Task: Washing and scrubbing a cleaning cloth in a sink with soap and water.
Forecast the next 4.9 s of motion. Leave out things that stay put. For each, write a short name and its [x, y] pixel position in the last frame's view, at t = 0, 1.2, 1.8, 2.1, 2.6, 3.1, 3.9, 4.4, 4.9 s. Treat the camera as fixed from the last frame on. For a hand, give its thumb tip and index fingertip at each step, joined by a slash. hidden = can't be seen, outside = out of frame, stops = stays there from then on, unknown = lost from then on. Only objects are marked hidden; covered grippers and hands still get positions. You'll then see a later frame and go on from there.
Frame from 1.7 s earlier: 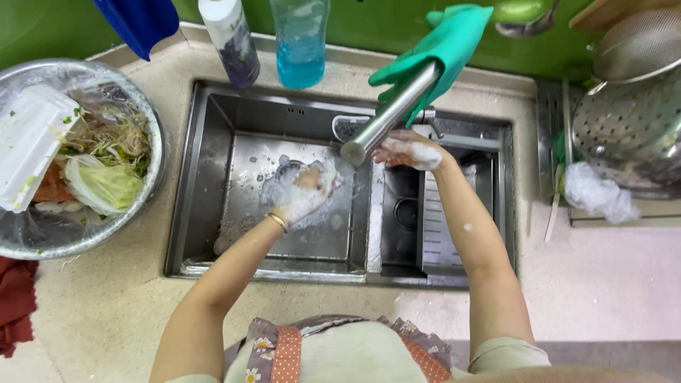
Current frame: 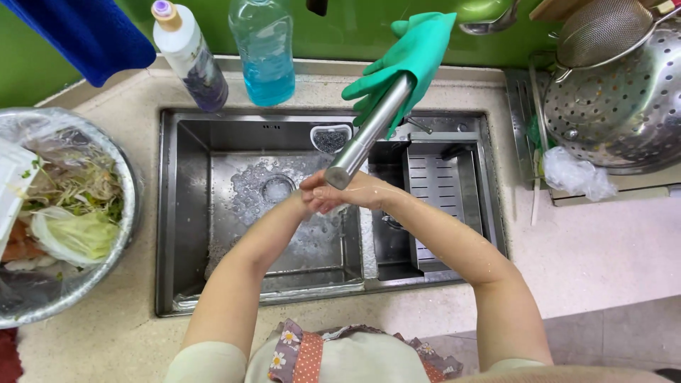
white cleaning cloth with green print: [322, 200] [331, 202] [314, 184] [331, 207] [314, 196] [334, 198] [330, 209] [326, 205] [305, 187]
left hand: [419, 172]/[417, 180] [326, 188]/[329, 184] [308, 179]/[305, 176] [327, 186]/[330, 181] [300, 181]/[306, 187] [330, 200]/[335, 193] [324, 180]/[334, 186] [319, 212]/[320, 200] [292, 172]/[304, 173]
right hand: [320, 191]/[310, 184] [341, 193]/[341, 191] [326, 196]/[320, 186] [319, 188]/[320, 189] [318, 197]/[316, 193] [339, 208]/[338, 184] [342, 174]/[339, 178] [329, 194]/[325, 192] [326, 189]/[323, 190]

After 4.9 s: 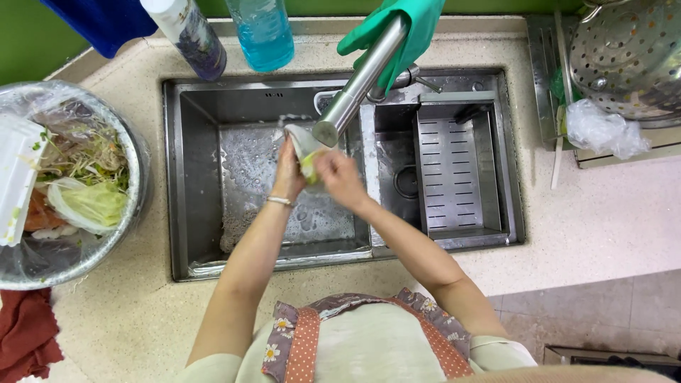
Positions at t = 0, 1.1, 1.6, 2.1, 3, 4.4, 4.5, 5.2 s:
white cleaning cloth with green print: [305, 152] [322, 169] [326, 173] [297, 167] [321, 159] [313, 157] [323, 161] [321, 163]
left hand: [293, 138]/[306, 139] [298, 166]/[300, 167] [311, 150]/[321, 152] [295, 148]/[308, 160] [304, 151]/[310, 148] [319, 159]/[331, 159] [317, 156]/[333, 162] [312, 154]/[325, 155]
right hand: [325, 153]/[323, 155] [332, 149]/[332, 149] [310, 161]/[317, 161] [292, 173]/[297, 166] [313, 154]/[319, 144] [317, 165]/[315, 171] [326, 167]/[324, 174] [322, 159]/[324, 165]

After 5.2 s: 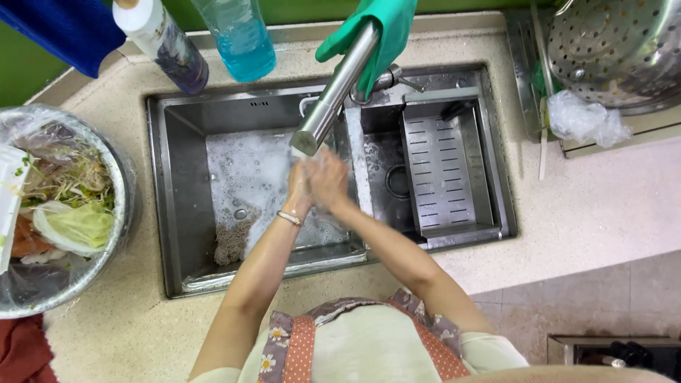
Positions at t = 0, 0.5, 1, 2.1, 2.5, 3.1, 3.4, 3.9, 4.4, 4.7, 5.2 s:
white cleaning cloth with green print: [310, 162] [297, 175] [321, 177] [307, 176] [305, 176] [314, 183] [311, 171] [323, 175] [309, 164] [296, 162] [312, 170]
left hand: [301, 154]/[314, 154] [298, 146]/[310, 143] [311, 158]/[321, 160] [285, 156]/[302, 158] [289, 164]/[300, 165] [303, 159]/[318, 157] [309, 155]/[327, 156] [325, 179]/[335, 178] [324, 169]/[317, 165] [279, 139]/[299, 135] [310, 148]/[314, 144]
right hand: [310, 158]/[312, 164] [300, 168]/[306, 166] [326, 147]/[329, 152] [312, 160]/[315, 161] [312, 151]/[316, 151] [306, 159]/[312, 164] [298, 160]/[307, 159] [314, 151]/[296, 146] [308, 138]/[312, 133] [315, 150]/[311, 151] [316, 167]/[317, 163]

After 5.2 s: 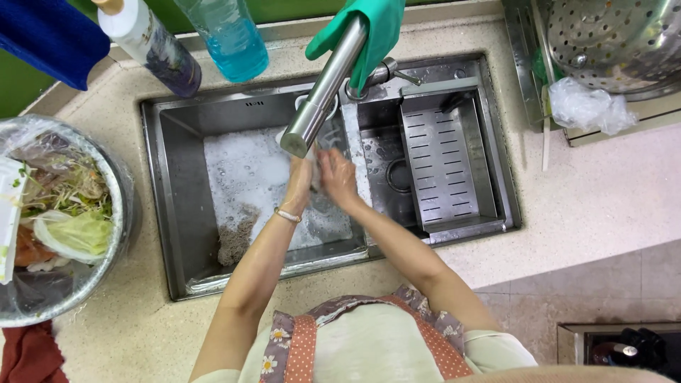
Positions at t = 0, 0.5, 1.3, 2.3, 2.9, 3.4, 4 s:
white cleaning cloth with green print: [314, 165] [318, 177] [304, 179] [315, 162] [321, 166] [316, 176] [298, 172]
left hand: [311, 143]/[315, 139] [300, 146]/[316, 148] [298, 142]/[312, 144] [301, 166]/[320, 169] [312, 163]/[325, 162] [296, 152]/[305, 161] [294, 147]/[307, 145]
right hand: [318, 162]/[319, 159] [302, 156]/[301, 148] [308, 159]/[311, 153] [319, 144]/[316, 140] [318, 144]/[320, 160] [322, 140]/[311, 142] [298, 162]/[303, 144]

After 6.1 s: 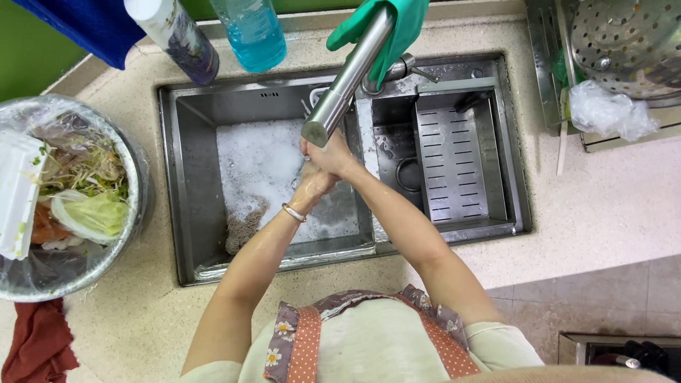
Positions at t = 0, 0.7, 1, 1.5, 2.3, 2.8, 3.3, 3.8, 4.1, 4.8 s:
white cleaning cloth with green print: [317, 164] [327, 166] [330, 161] [323, 159] [320, 170] [317, 166] [321, 165] [314, 165] [328, 184] [318, 169]
left hand: [346, 173]/[340, 167] [326, 164]/[322, 145] [327, 170]/[322, 156] [316, 145]/[312, 131] [288, 148]/[304, 154] [311, 171]/[318, 164] [307, 157]/[313, 150] [295, 144]/[305, 145] [316, 160]/[328, 158] [304, 151]/[311, 148]
right hand: [307, 144]/[305, 151] [354, 142]/[353, 143] [334, 158]/[340, 153] [331, 196]/[330, 180] [338, 131]/[342, 145] [327, 154]/[327, 170] [327, 161]/[314, 151] [297, 175]/[296, 159] [328, 146]/[330, 153] [334, 164]/[334, 151]

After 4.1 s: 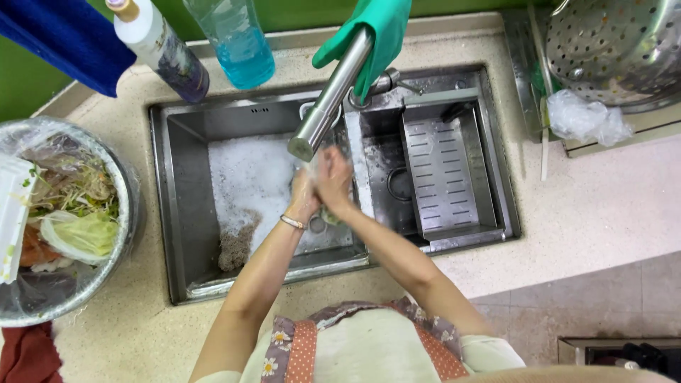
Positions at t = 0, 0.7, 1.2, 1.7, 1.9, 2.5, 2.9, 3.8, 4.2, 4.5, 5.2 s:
white cleaning cloth with green print: [322, 186] [312, 171] [300, 165] [314, 176] [303, 178] [328, 176] [321, 170] [316, 182] [330, 191] [320, 190] [320, 166]
left hand: [311, 162]/[322, 160] [298, 153]/[305, 150] [304, 150]/[322, 150] [296, 150]/[308, 149] [277, 148]/[287, 149] [309, 148]/[324, 146] [297, 152]/[313, 149] [302, 153]/[323, 162] [318, 174]/[348, 184] [337, 184]/[336, 178] [299, 141]/[307, 146]
right hand: [322, 148]/[323, 154] [328, 166]/[328, 152] [286, 182]/[300, 184] [329, 164]/[305, 176] [316, 152]/[316, 149] [316, 149]/[324, 147] [334, 126]/[335, 133] [311, 147]/[314, 147] [315, 160]/[297, 153] [295, 153]/[287, 146] [330, 153]/[328, 151]

